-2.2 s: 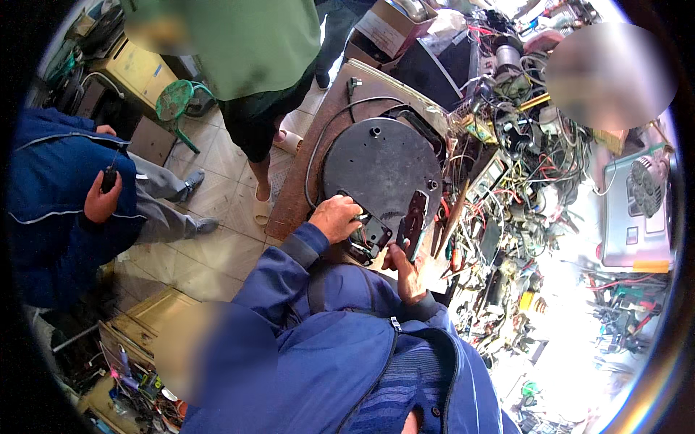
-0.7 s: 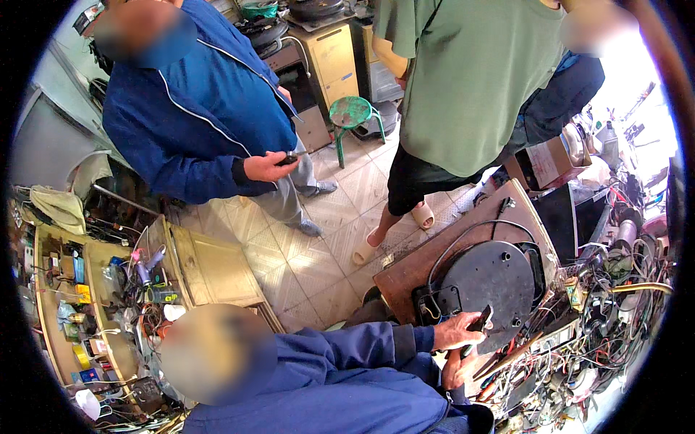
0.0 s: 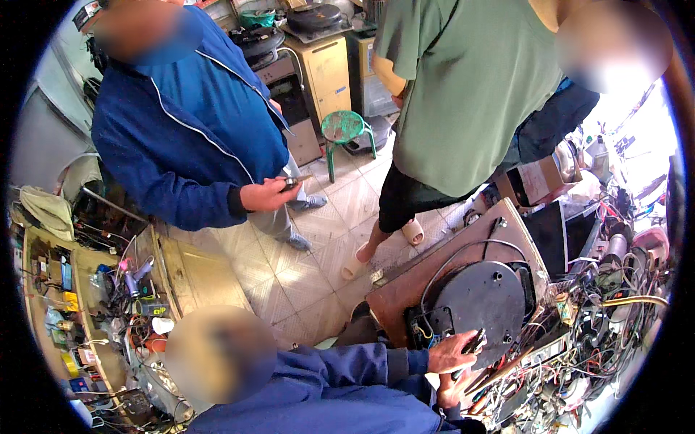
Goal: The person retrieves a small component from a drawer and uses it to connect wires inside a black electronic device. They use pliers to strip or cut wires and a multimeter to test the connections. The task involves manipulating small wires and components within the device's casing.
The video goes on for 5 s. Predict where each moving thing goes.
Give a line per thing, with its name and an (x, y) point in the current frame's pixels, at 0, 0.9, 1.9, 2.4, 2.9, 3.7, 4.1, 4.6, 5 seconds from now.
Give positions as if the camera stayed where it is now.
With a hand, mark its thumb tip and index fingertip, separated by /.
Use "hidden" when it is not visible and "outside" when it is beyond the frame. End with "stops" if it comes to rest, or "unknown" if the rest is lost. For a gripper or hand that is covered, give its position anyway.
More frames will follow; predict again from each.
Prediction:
green-handled wire stripper pliers: (471, 347) (443, 373) (435, 353) (436, 351) (431, 351) (441, 354) stops
left hand: (477, 356)/(479, 346) (439, 337)/(444, 328) (434, 331)/(438, 329) (432, 331)/(436, 328) (433, 331)/(437, 326) (440, 337)/(440, 333) stops
right hand: (440, 371)/(456, 358) (431, 384)/(445, 384) (426, 376)/(451, 369) (424, 375)/(449, 368) (421, 373)/(440, 369) (438, 375)/(444, 375) (443, 371)/(450, 374) (444, 375)/(451, 376) (440, 379)/(452, 374)

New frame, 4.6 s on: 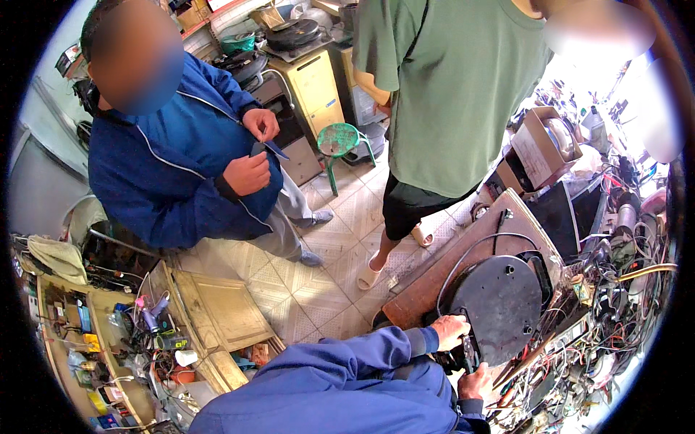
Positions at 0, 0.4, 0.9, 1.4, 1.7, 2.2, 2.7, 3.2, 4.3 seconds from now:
green-handled wire stripper pliers: (470, 349) (469, 352) (470, 344) (469, 346) (476, 349) (489, 354) (500, 357) (503, 356) (496, 355)
right hand: (469, 372)/(476, 371) (465, 376)/(476, 370) (464, 377)/(474, 373) (469, 372)/(474, 371) (468, 374)/(472, 374) (456, 371)/(462, 370) (456, 375)/(469, 369) (459, 375)/(478, 361) (464, 372)/(470, 368)

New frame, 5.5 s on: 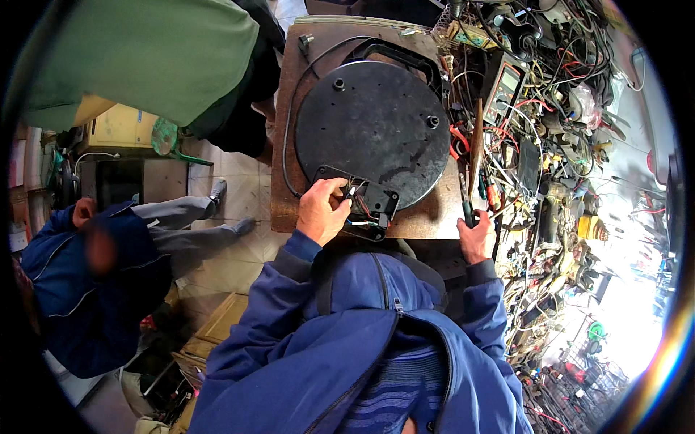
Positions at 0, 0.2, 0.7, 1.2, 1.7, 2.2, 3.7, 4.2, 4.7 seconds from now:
green-handled wire stripper pliers: (467, 204) (466, 196) (453, 188) stops
blue wire with white connector: (350, 199) (343, 211) (352, 204) (341, 214) (345, 200) (347, 196) hidden hidden hidden
left hand: (345, 200)/(342, 183) (335, 198)/(335, 187) (348, 199)/(347, 192) (338, 186)/(335, 181) (346, 222)/(344, 211) (354, 226)/(354, 213) (373, 218)/(369, 219) stops
right hand: (461, 218)/(475, 212) (456, 207)/(475, 204) (444, 199)/(477, 187) (435, 208)/(464, 192) (417, 227)/(421, 224) (384, 229)/(382, 233) (409, 212)/(411, 210) (405, 212)/(410, 207) (403, 214)/(409, 208)

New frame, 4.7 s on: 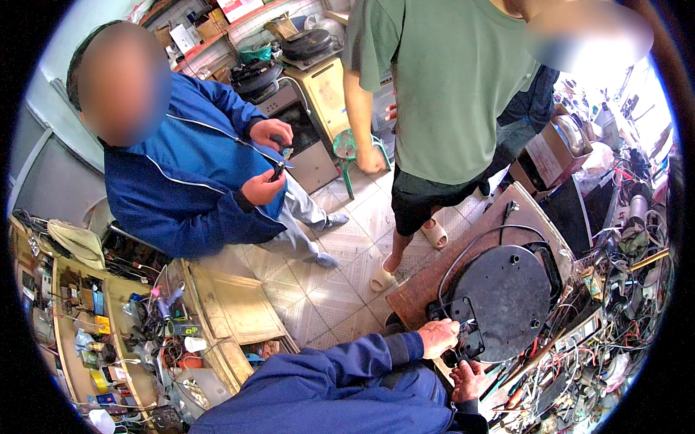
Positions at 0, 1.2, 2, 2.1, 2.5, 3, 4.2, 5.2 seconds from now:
blue wire with white connector: hidden (457, 322) (458, 324) (463, 323) (446, 333) (449, 332) (465, 332) (465, 332)
left hand: (450, 347)/(448, 345) (441, 344)/(449, 344) (445, 347)/(451, 343) (452, 341)/(458, 334) (456, 319)/(464, 307) (454, 319)/(462, 311) (443, 297)/(449, 293) (464, 233)/(461, 221)
right hand: (464, 362)/(469, 361) (446, 362)/(453, 360) (447, 362)/(451, 361) (447, 362)/(451, 361) (446, 362)/(450, 360) (445, 361)/(449, 359) (444, 362)/(445, 364) (539, 326)/(540, 328)

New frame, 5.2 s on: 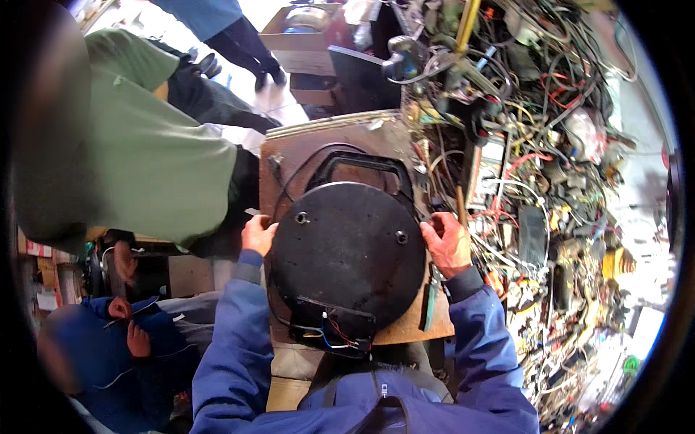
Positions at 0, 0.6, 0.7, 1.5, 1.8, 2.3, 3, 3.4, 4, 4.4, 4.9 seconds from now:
black power plug with cord: (275, 166) (263, 159) (258, 153) (183, 132) (123, 217) (363, 316) (358, 295) (359, 293) (360, 295) (362, 296) (356, 297)
long brown tapered stick: (462, 206) (462, 206) (462, 206) (462, 206) (462, 206) (462, 206) (462, 206) (462, 206) (462, 206) (462, 206) (459, 234)
left hand: (276, 224)/(266, 217) (272, 162)/(260, 159) (269, 158)/(259, 154) (180, 133)/(177, 133) (137, 207)/(114, 189) (350, 317)/(355, 306) (349, 301)/(352, 289) (349, 298)/(351, 289) (349, 296)/(349, 286) (349, 293)/(348, 285) (344, 295)/(342, 286)
right hand: (423, 224)/(432, 218) (434, 235)/(440, 225) (443, 245)/(449, 235) (404, 188)/(417, 191) (407, 198)/(420, 194) (494, 190)/(505, 178) (480, 191)/(482, 167) (476, 192)/(480, 166) (470, 283)/(476, 273) (453, 324)/(457, 319) (443, 273)/(456, 271)

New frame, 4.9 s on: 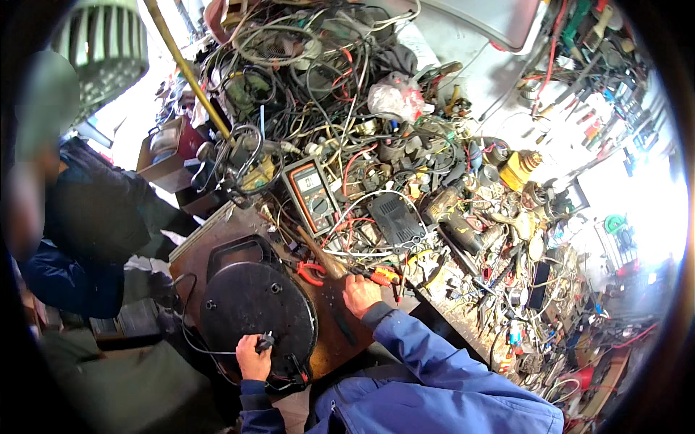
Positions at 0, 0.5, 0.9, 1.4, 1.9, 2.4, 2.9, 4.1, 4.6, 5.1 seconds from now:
black power plug with cord: (264, 343) (263, 340) (256, 345) (256, 353) (259, 350) (265, 336) (271, 325) (262, 332) (261, 333) (267, 333)
long brown tapered stick: (326, 258) (455, 183) (455, 95) (441, 70) (436, 61) hidden hidden hidden hidden hidden
left hand: (269, 346)/(262, 341) (268, 344)/(261, 340) (261, 345)/(255, 341) (261, 354)/(256, 351) (265, 351)/(261, 348) (273, 339)/(267, 337) (277, 329)/(268, 326) (268, 335)/(260, 333) (266, 336)/(258, 335) (273, 337)/(264, 334)
right hand: (342, 292)/(352, 284) (466, 233)/(467, 222) (463, 109)/(464, 104) (454, 70)/(456, 68) (452, 56)/(457, 56) (446, 77)/(453, 67) (398, 272)/(393, 265) (376, 278)/(379, 273) (439, 249)/(446, 241) (386, 233)/(410, 205)

